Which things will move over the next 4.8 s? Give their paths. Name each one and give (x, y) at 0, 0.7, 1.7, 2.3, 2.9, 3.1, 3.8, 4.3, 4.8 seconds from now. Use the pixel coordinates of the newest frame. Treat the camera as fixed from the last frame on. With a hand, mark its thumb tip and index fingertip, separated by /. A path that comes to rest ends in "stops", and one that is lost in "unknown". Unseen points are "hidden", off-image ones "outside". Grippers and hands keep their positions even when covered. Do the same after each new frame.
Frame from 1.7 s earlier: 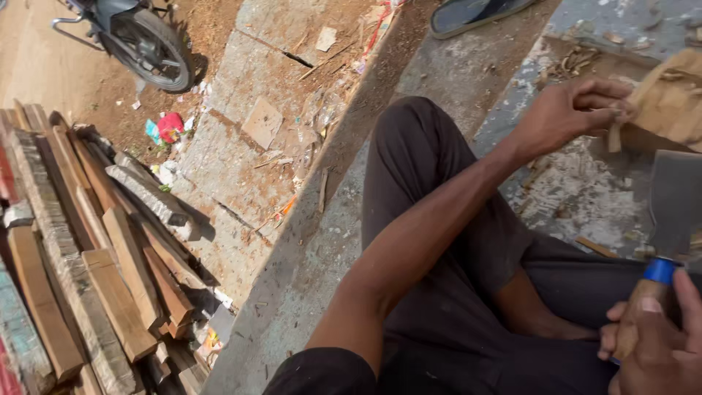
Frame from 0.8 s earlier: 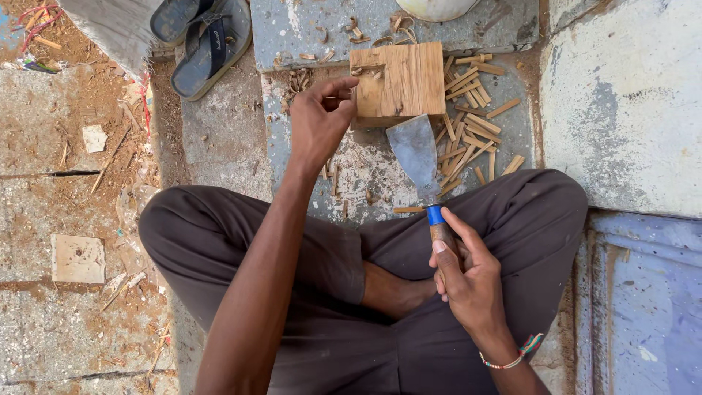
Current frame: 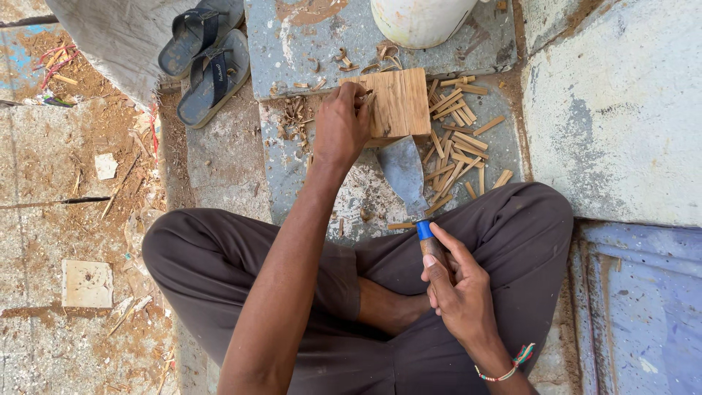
wide chisel with wooden handle and blue collar: (418, 214) (418, 212) (415, 205) (406, 208) (374, 198) (373, 198) (371, 171) (390, 208) (488, 219)
small wooden stick: (365, 95) (336, 103) (349, 100) (352, 109) (352, 109) (352, 109) (352, 109) (352, 109) (362, 100)
left hand: (365, 105)/(359, 95) (331, 115)/(325, 105) (348, 105)/(337, 94) (349, 154)/(330, 127) (359, 202)/(367, 174) (359, 202)/(367, 174) (348, 183)/(370, 150) (373, 206)/(381, 185) (369, 110)/(354, 102)
right hand: (427, 261)/(431, 228) (425, 257)/(430, 225) (420, 247)/(424, 218) (415, 250)/(418, 218) (386, 232)/(387, 206) (385, 232)/(385, 206) (384, 203)/(384, 188) (407, 242)/(406, 218) (498, 267)/(507, 236)

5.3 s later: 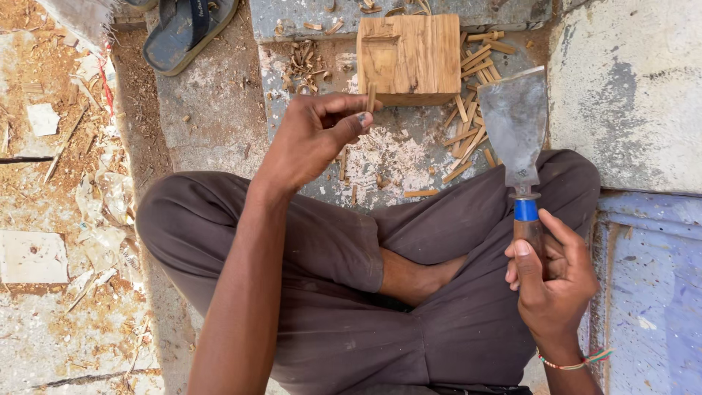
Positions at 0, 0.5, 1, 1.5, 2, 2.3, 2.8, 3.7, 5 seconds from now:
wide chisel with wooden handle and blue collar: (523, 189) (539, 146) (538, 146) (538, 145) (537, 147) (536, 147) (531, 149) (499, 145) hidden
small wooden stick: (371, 101) (399, 111) (361, 127) (330, 139) hidden hidden hidden hidden hidden
small wooden stick: hidden hidden hidden hidden (334, 145) (338, 141) (361, 111) hidden hidden
left hand: (364, 122)/(369, 109) (389, 122)/(412, 113) (342, 132)/(350, 127) (320, 154)/(313, 146) (319, 157)/(324, 149) (319, 152)/(333, 142) (346, 121)/(351, 116) (416, 133)/(417, 124) (371, 57)/(364, 59)
right hand: (520, 244)/(542, 212) (542, 195)/(557, 174) (540, 194)/(554, 176) (538, 192)/(554, 175) (537, 192)/(553, 174) (535, 192)/(551, 174) (531, 194)/(548, 174) (507, 193)/(530, 168) unknown

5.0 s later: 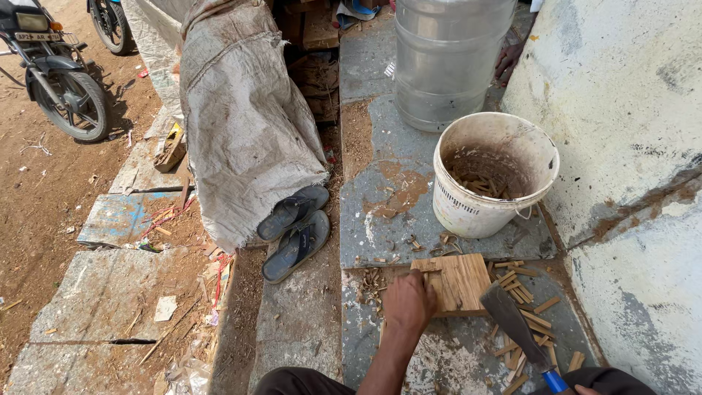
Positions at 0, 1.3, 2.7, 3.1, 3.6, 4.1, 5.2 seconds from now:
wide chisel with wooden handle and blue collar: hidden outside outside (467, 393) (478, 394) outside outside
left hand: (425, 287)/(420, 288) (413, 284)/(405, 283) (432, 282)/(423, 299) (435, 294)/(426, 303) (437, 287)/(419, 286) (427, 286)/(419, 284) (424, 294)/(426, 291)

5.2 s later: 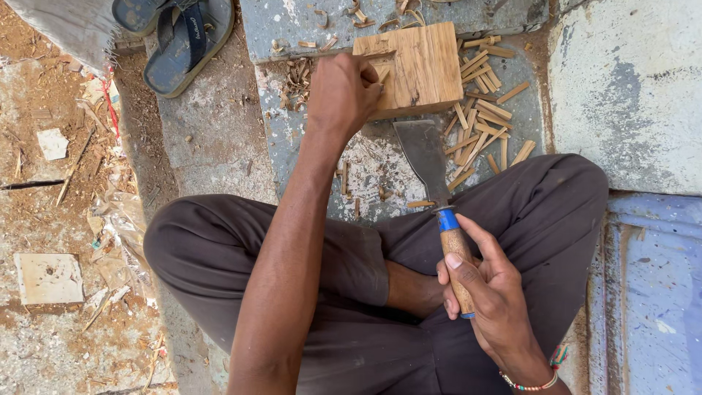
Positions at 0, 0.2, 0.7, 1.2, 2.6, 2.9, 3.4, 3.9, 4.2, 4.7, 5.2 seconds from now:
wide chisel with wooden handle and blue collar: (443, 205) (440, 199) (432, 194) (403, 187) (400, 186) (400, 185) (399, 187) (413, 182) (414, 207) (396, 183) (391, 140)
left hand: (369, 84)/(371, 79) (380, 87)/(372, 96) (379, 71)/(368, 86) (380, 79)/(366, 84) (363, 78)/(351, 72) (372, 190)/(397, 156) (379, 190)/(396, 155) (397, 186)/(407, 149) (400, 211)/(412, 174) (381, 186)/(393, 149) (382, 141)/(387, 103)
right hand: (452, 258)/(455, 219) (442, 259)/(453, 213) (434, 247)/(449, 202) (413, 231)/(419, 195) (411, 226)/(414, 193) (410, 224)/(411, 191) (405, 221)/(408, 189) (422, 224)/(426, 189) (426, 250)/(427, 214) (406, 222)/(405, 190) (395, 175)/(397, 147)

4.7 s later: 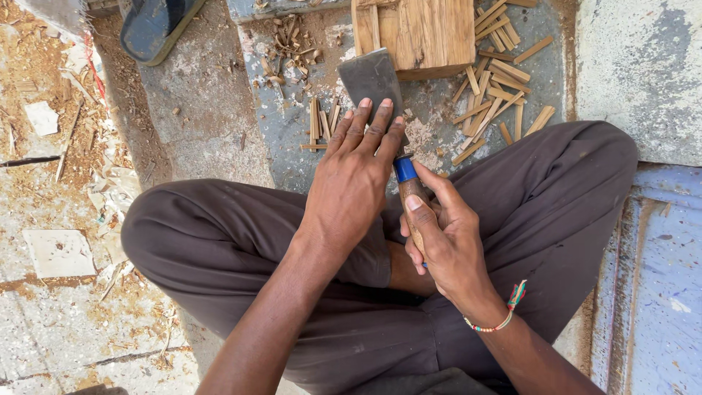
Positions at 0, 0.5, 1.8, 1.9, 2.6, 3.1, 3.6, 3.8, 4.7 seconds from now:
wide chisel with wooden handle and blue collar: (399, 156) (394, 106) (579, 172) (586, 172) (586, 170) (587, 169) (585, 167) (585, 167) (476, 157)
small wooden stick: (375, 27) hidden (372, 46) (381, 46) (404, 51) (387, 49) (366, 24) (375, 31) (379, 24)
left hand: (383, 159)/(396, 117) (384, 108)/(389, 62) (364, 52)/outside (374, 45)/outside (409, 44)/(404, 6) (394, 29)/(384, 2) (353, 13)/(337, 12) (361, 37)/(356, 34) (348, 7)/(350, 16)
right hand: (411, 200)/(409, 163) (399, 147)/(401, 114) (583, 227)/(593, 189) (587, 228)/(599, 191) (590, 224)/(601, 187) (591, 220)/(600, 183) (590, 218)/(600, 181) (591, 218)/(599, 183) (486, 216)/(495, 173)

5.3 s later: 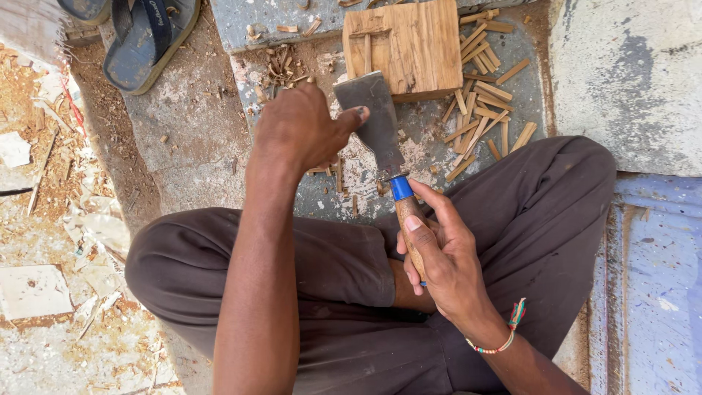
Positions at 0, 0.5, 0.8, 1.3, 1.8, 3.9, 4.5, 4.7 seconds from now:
wide chisel with wooden handle and blue collar: (396, 173) (392, 153) (382, 114) (561, 186) (570, 180) (614, 192) (606, 161) (586, 164)
small wooden stick: (367, 54) (367, 54) (365, 51) (362, 45) (319, 31) hidden hidden hidden
left hand: (366, 113)/(321, 138) (371, 90)/(327, 107) (358, 48)/(324, 78) (368, 68)/(350, 45) (308, 47)/(310, 47) outside (563, 328)/(574, 318) (497, 101)/(495, 94)
right hand: (409, 220)/(407, 183) (405, 193)/(401, 164) (395, 158)/(392, 128) (568, 241)/(575, 198) (583, 232)/(582, 193) (614, 265)/(622, 212) (602, 227)/(616, 181) (586, 224)/(598, 184)

